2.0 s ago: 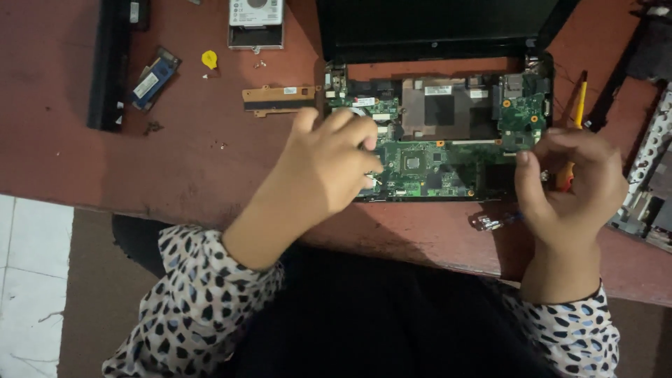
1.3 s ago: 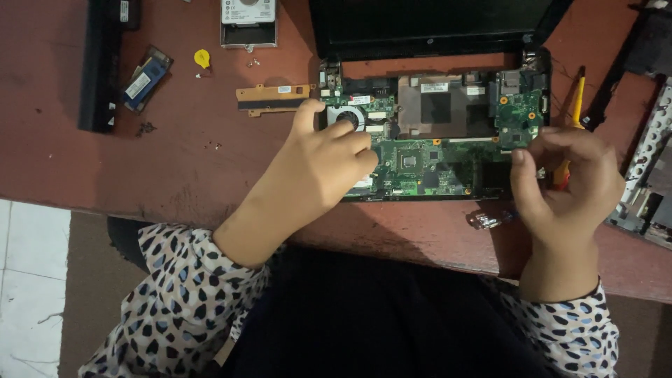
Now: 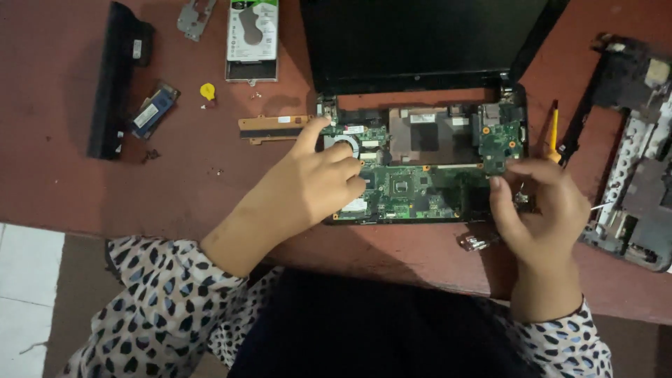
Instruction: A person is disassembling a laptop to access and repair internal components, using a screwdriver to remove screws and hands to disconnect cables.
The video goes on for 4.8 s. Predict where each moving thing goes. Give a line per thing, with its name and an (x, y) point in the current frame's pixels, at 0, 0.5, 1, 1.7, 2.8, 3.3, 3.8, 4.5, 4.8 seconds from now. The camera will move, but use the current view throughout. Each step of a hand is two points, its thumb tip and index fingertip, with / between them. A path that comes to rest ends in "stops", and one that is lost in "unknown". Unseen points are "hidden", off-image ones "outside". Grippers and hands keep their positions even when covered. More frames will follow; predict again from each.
left hand: (331, 168)/(336, 193) (335, 165)/(337, 189) (356, 180)/(343, 197) (341, 171)/(333, 192) (342, 171)/(342, 188) (342, 173)/(343, 190) (351, 173)/(351, 188) (357, 223)/(346, 200) (355, 225)/(348, 199)
right hand: (499, 175)/(512, 168) (499, 177)/(513, 171) (496, 178)/(511, 173) (493, 180)/(515, 171) (490, 180)/(514, 169) (487, 179)/(511, 170) stops

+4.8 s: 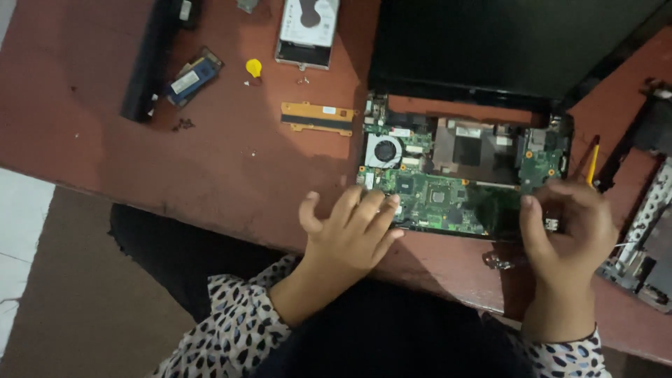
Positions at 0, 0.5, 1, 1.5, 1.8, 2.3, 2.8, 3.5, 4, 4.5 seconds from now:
copper heatsink plate with black strip: (318, 119) (318, 119) (318, 119) (318, 119) (318, 119) (318, 119) (318, 119) (320, 119) (437, 187) (430, 188)
left hand: (400, 227)/(393, 199) (399, 234)/(393, 204) (387, 227)/(376, 188) (395, 234)/(367, 183) (394, 235)/(378, 187) (401, 235)/(385, 202) (302, 135)/(316, 91) (305, 134)/(305, 121) (417, 188)/(425, 180) (428, 194)/(430, 160)
right hand: (533, 196)/(551, 186) (535, 194)/(559, 185) (554, 197)/(577, 192) (549, 199)/(573, 190) (548, 200)/(573, 192) (546, 200)/(569, 191) (550, 208)/(567, 199) (556, 215)/(575, 209) (490, 222)/(520, 192) (448, 211)/(457, 185)

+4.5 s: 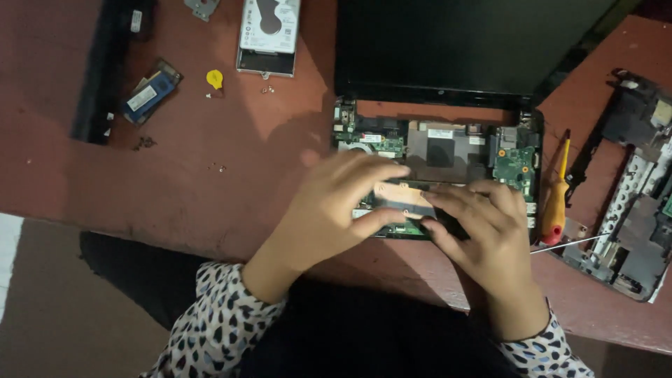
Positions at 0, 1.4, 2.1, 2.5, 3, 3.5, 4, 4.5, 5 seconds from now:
copper heatsink plate with black strip: (404, 200) (383, 192) (384, 192) (385, 193) (385, 192) (395, 197) stops
left hand: (400, 209)/(400, 173) (360, 204)/(363, 179) (359, 204)/(364, 182) (358, 204)/(363, 182) (358, 204)/(364, 181) (336, 200)/(348, 174) (210, 167)/(216, 162) (212, 169)/(214, 169) (208, 166)/(209, 171)
right hand: (424, 220)/(431, 194) (410, 210)/(410, 196) (410, 208)/(408, 200) (409, 207)/(407, 200) (407, 208)/(408, 199) (422, 215)/(423, 204) (510, 215)/(511, 210) (501, 277)/(500, 261) (536, 238)/(564, 213)

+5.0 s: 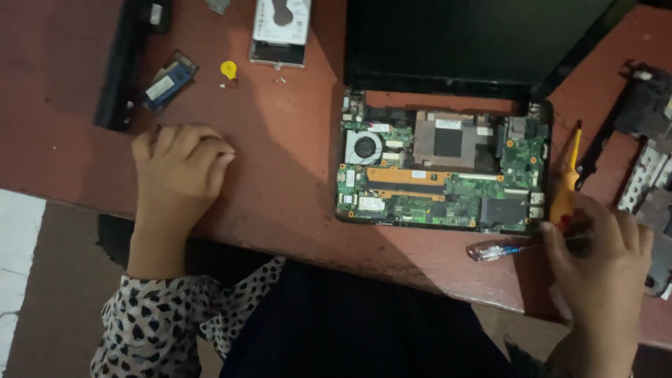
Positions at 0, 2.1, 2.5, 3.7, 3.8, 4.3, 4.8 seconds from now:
yellow screwdriver with red cap: (567, 184) (565, 303) (553, 289) (418, 188) (415, 189) (368, 188) (381, 190)
tiny metal screw: hidden (393, 302) (392, 277) (379, 189) (379, 189) hidden hidden
left hand: (224, 150)/(224, 155) (392, 312)/(340, 308) (387, 283)/(361, 286) (386, 224)/(375, 179) (385, 224)/(375, 178) (378, 223)/(374, 176) (377, 226)/(373, 178)
right hand: (548, 228)/(578, 201) (661, 288)/(662, 302) (576, 287)/(548, 272) (437, 203)/(476, 178) (434, 202)/(466, 181) (390, 216)/(395, 194) (390, 206)/(400, 168)

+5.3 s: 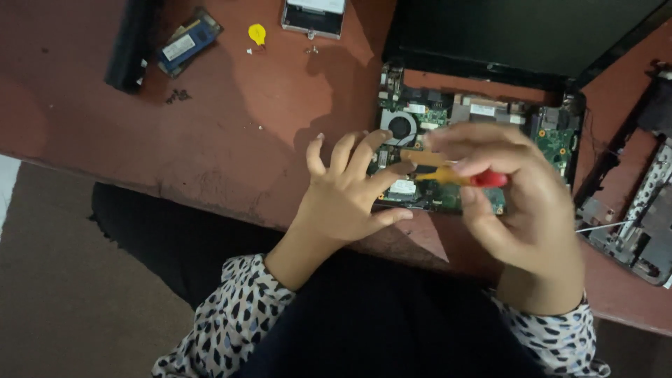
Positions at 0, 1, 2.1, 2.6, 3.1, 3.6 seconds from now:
right hand: (462, 180)/(455, 165) (433, 169)/(475, 149) (432, 180)/(467, 151) (440, 195)/(467, 146) (473, 193)/(476, 152) (440, 193)/(495, 149)

